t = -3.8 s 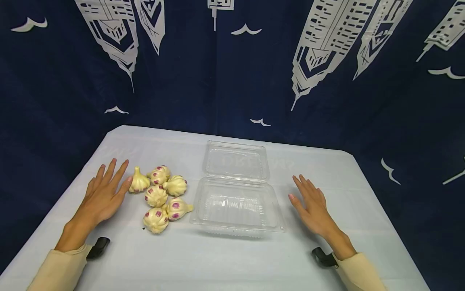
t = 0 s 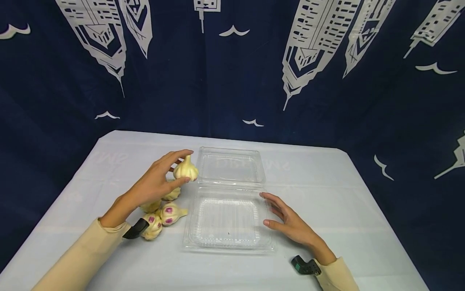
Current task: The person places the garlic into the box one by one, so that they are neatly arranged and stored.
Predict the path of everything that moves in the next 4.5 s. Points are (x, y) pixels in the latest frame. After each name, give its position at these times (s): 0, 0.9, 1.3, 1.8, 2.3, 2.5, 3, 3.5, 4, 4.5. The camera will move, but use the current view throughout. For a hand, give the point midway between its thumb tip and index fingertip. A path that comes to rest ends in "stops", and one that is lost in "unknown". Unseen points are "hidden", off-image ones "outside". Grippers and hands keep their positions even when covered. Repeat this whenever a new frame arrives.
cream garlic bulb: (186, 171) (236, 190) (246, 197) (251, 202) (253, 203) stops
left hand: (195, 166) (250, 186) (259, 196) (264, 199) (264, 200) (263, 199) (261, 199) (255, 194) (232, 182) (184, 166)

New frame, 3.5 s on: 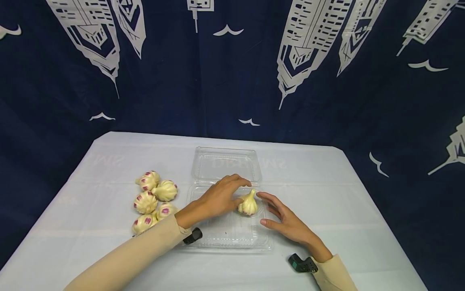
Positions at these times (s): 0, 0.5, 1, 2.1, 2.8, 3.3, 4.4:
purple-spotted garlic bulb: (149, 181) (149, 181) hidden (150, 181) (149, 180) (146, 175) (158, 172)
left hand: (252, 193) (229, 182) (180, 167) (155, 177) (155, 178) (151, 172) (170, 170)

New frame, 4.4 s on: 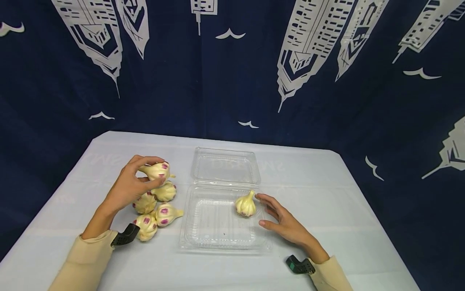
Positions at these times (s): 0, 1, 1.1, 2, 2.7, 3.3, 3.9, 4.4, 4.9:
purple-spotted garlic bulb: (158, 171) (196, 185) (199, 187) (225, 198) (227, 201) stops
left hand: (170, 170) (205, 188) (208, 190) (234, 201) (236, 204) (232, 200) (219, 187) (184, 181) (176, 185)

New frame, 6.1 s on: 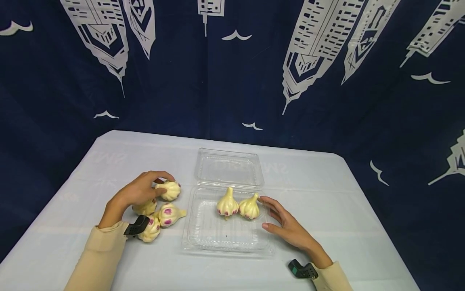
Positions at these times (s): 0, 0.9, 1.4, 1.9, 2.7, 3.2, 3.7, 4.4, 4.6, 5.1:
purple-spotted garlic bulb: (170, 190) (177, 191) (177, 181) (185, 182) (205, 198) (207, 203) stops
left hand: (175, 188) (176, 183) (177, 175) (189, 172) (211, 187) (214, 191) (212, 192) (199, 185) (182, 182) (161, 188)

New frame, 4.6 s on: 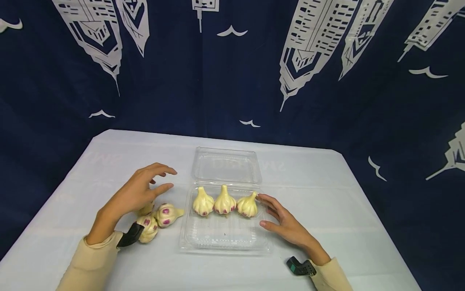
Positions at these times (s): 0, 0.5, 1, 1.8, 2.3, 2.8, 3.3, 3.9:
purple-spotted garlic bulb: (145, 209) (145, 209) (142, 204) (140, 201) (141, 188) (151, 185) (172, 188) (199, 191)
left hand: (179, 181) (158, 188) (154, 195) (152, 193) (154, 185) (165, 184) (185, 188) (212, 191)

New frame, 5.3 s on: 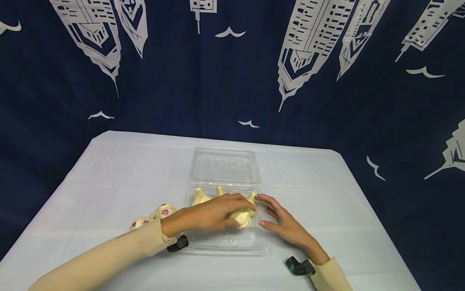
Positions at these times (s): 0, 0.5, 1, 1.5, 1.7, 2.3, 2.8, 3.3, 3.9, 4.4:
purple-spotted garlic bulb: (240, 217) (247, 225) stops
left hand: (252, 218) (257, 225) (258, 230) (258, 227) (258, 226) (255, 217) (244, 210) (218, 200) (184, 206) (182, 211)

